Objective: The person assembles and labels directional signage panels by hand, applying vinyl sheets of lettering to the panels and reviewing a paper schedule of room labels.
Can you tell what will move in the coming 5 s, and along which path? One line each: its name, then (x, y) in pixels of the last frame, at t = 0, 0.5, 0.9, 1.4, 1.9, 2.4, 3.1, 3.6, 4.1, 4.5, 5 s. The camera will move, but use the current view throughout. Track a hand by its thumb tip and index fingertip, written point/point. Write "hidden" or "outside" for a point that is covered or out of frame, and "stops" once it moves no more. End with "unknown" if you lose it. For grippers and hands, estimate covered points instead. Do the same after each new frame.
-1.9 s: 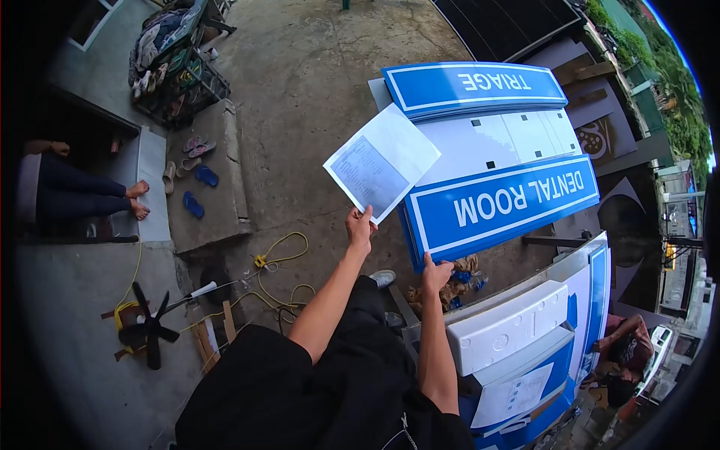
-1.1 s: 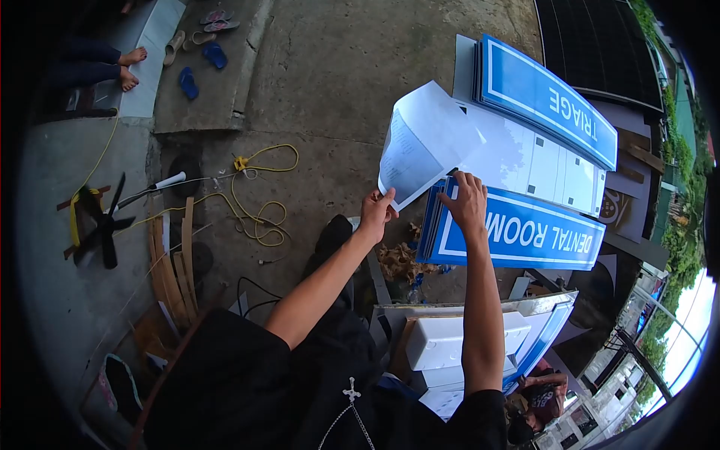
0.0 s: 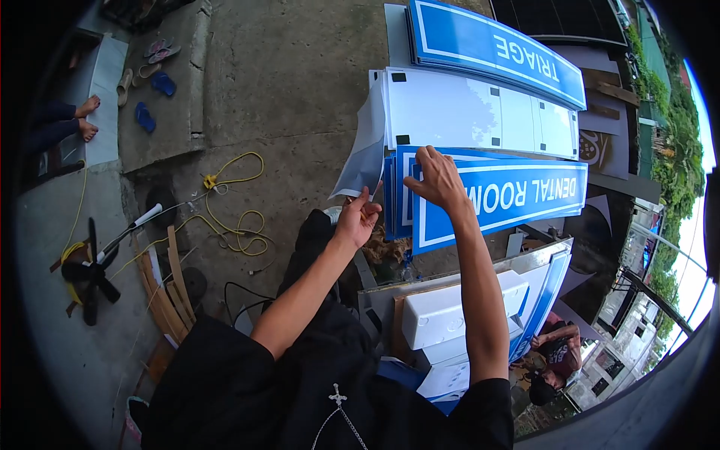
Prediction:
white paper with gray printed block: (366, 152) (409, 163) (392, 190) (388, 190) stops
room label schedule paper with blue icons: (447, 379) (447, 379) (447, 379) (447, 379) (447, 379) (447, 379) (455, 379) (454, 376) (453, 372) (456, 387) (453, 357)
left hand: (366, 187)/(369, 188) (408, 227)/(408, 230) (402, 235)/(399, 241) (392, 241)/(377, 250) (457, 312)/(451, 305) (437, 384)/(461, 370) (438, 373)/(438, 369) (427, 371)/(433, 367) (423, 367)/(436, 360) (432, 383)/(444, 377) (406, 361)/(414, 349)
right hand: (409, 180)/(421, 162) (423, 186)/(431, 168) (409, 173)/(418, 160) (463, 247)/(473, 235) (395, 392)/(397, 391) (377, 410)/(380, 410) (401, 414)/(400, 412) (392, 414)/(395, 418) (389, 415)/(397, 417) (401, 424)/(406, 424) (436, 402)/(449, 400)

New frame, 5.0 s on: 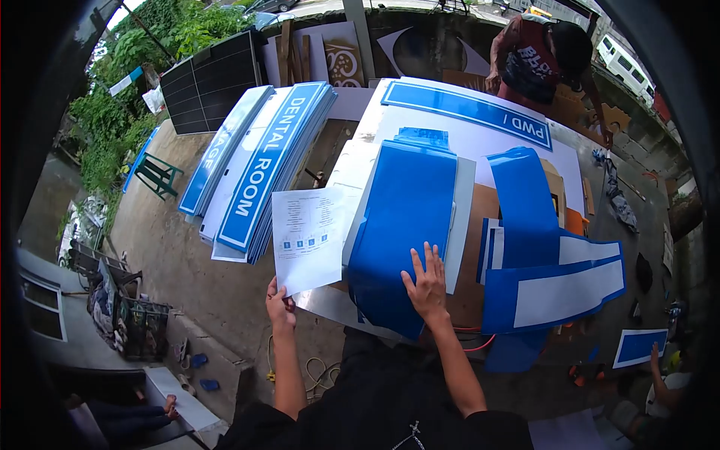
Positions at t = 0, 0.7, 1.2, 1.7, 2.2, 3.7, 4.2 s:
room label schedule paper with blue icons: (308, 238) (328, 284) (328, 245) (311, 264) (308, 255) (331, 303) (328, 311)
long blue vinyl sheet with loose edge strip: (403, 225) (411, 224) (410, 228) (401, 237) (405, 243) (408, 260) (401, 264)
left hand: (284, 285)/(279, 274) (286, 247)/(285, 247) (292, 208)/(305, 208) (274, 271)/(276, 268) (271, 248)/(275, 246) (347, 330)/(352, 333) (342, 343)/(335, 352)
right hand: (405, 272)/(416, 251) (414, 293)/(449, 302) (407, 318)/(429, 323) (416, 320)/(422, 322) (430, 325)/(435, 321) (408, 309)/(407, 300) (399, 314)/(396, 306)

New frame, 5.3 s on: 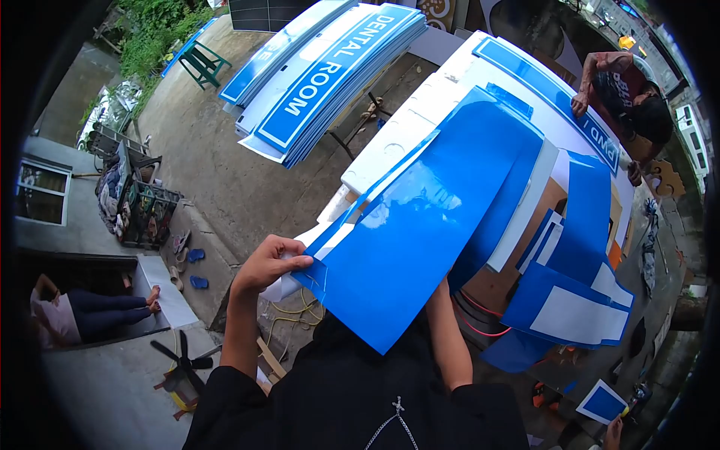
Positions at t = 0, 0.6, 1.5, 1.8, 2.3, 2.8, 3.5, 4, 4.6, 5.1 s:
room label schedule paper with blue icons: (295, 268) (256, 228) (241, 226) (270, 205) (273, 193) (333, 135) (434, 60) (467, 60) (490, 164) (469, 201)
long blue vinyl sheet with loose edge strip: (411, 225) (378, 203) (408, 192) (443, 185) (439, 191) (480, 190) (531, 242) (511, 219) (541, 204) (541, 204)
left hand: (311, 260)/(307, 268) (240, 262)/(227, 262) (223, 237)/(221, 238) (242, 216)/(237, 218) (243, 221)/(235, 220) (238, 192)/(234, 190) (482, 71)/(482, 65) (476, 50)/(479, 49) (482, 139)/(493, 140) (404, 197)/(405, 192)
right hand: (462, 235)/(431, 218) (460, 165)/(432, 157) (526, 163)/(498, 149) (582, 173)/(556, 145) (571, 165)/(563, 166) (618, 196)/(617, 192) (570, 370)/(572, 364) (567, 357)/(564, 352) (538, 262)/(528, 251) (521, 222)/(530, 211)

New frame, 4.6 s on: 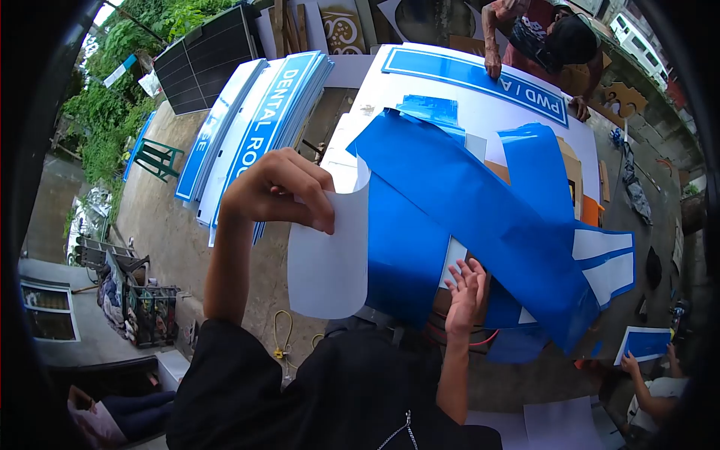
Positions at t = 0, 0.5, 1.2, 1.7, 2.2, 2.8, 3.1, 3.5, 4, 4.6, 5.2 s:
room label schedule paper with blue icons: (330, 247) (390, 242) (403, 255) hidden hidden (409, 244) (415, 241) (418, 239) (420, 240) (418, 242) (421, 249)
yellow pencil: hidden hidden (262, 392) hidden hidden (411, 222) (421, 232) (422, 231) (433, 236) (424, 232) hidden
left hand: (317, 226)/(324, 224) (328, 261)/(329, 255) (265, 415)/outside unknown
right hand: (480, 275)/(474, 263) (452, 241)/(463, 222) (412, 249)/(424, 232) unknown

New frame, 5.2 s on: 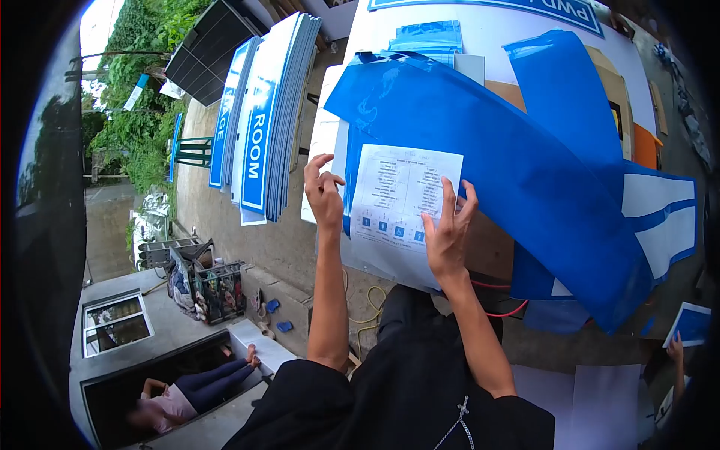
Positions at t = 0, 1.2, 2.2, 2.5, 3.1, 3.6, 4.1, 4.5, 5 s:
room label schedule paper with blue icons: (402, 214) (333, 158) (255, 157) (325, 141) (368, 78) (451, 83) (402, 76) (268, 151) (274, 182)
long blue vinyl sheet with loose edge strip: (512, 163) (512, 163) (489, 140) (513, 160) (553, 208) (549, 212) (535, 157) stops
stack of glossy blue vinyl sheets: (354, 152) (354, 152) (354, 152) (354, 152) (354, 152) (354, 152) (354, 152) (354, 152) (400, 163)
left hand: (328, 171)/(335, 157) (290, 181)/(297, 176) (280, 200)/(283, 198) (316, 135)/(323, 129) (333, 98)/(332, 98) (405, 47)/(414, 38) (330, 71)/(338, 64) (277, 173)/(280, 172) (295, 213)/(304, 211)
right hand: (429, 216)/(444, 180) (537, 251)/(525, 238) (577, 274)/(573, 257) (597, 311)/(597, 295) (621, 337)/(621, 329) (548, 366)/(548, 360) (543, 341)/(538, 336) (428, 268)/(450, 264) (414, 266)/(431, 269)

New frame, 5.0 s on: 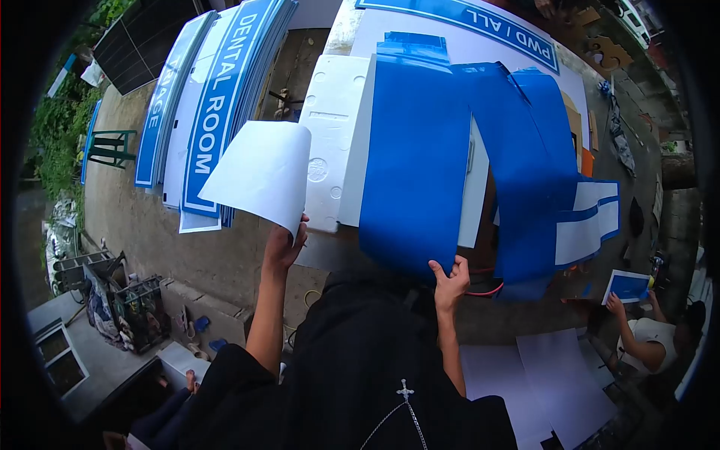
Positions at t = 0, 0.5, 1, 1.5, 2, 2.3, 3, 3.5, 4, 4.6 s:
room label schedule paper with blue icons: (262, 174) (294, 218) (344, 231) (308, 212) (271, 217) (265, 206) (280, 207) (254, 199) (264, 153) (296, 152)
long blue vinyl sheet with loose edge strip: (520, 169) (520, 169) (520, 169) (520, 169) (520, 169) (520, 169) (520, 169) (524, 157) (524, 168) (466, 139)
stack of glossy blue vinyl sheets: (414, 163) (405, 182) (415, 162) (384, 173) (326, 155) (319, 159) (296, 145) (315, 121) stops
left hand: (291, 213)/(299, 210) (303, 231)/(323, 226) (338, 234)/(350, 224) (293, 225)/(298, 213) (267, 224)/(267, 213) (269, 220)/(266, 209) (280, 238)/(274, 223) (254, 222)/(257, 213) (271, 197)/(271, 195) (279, 195)/(279, 193)
right hand: (433, 259)/(447, 259) (429, 271)/(433, 258) (434, 253)/(444, 250) (410, 184)/(421, 171) (355, 103)/(378, 71) (342, 106)/(355, 72) (345, 93)/(350, 76) (493, 174)/(526, 161) (522, 189)/(535, 167) (462, 6)/(474, 0)

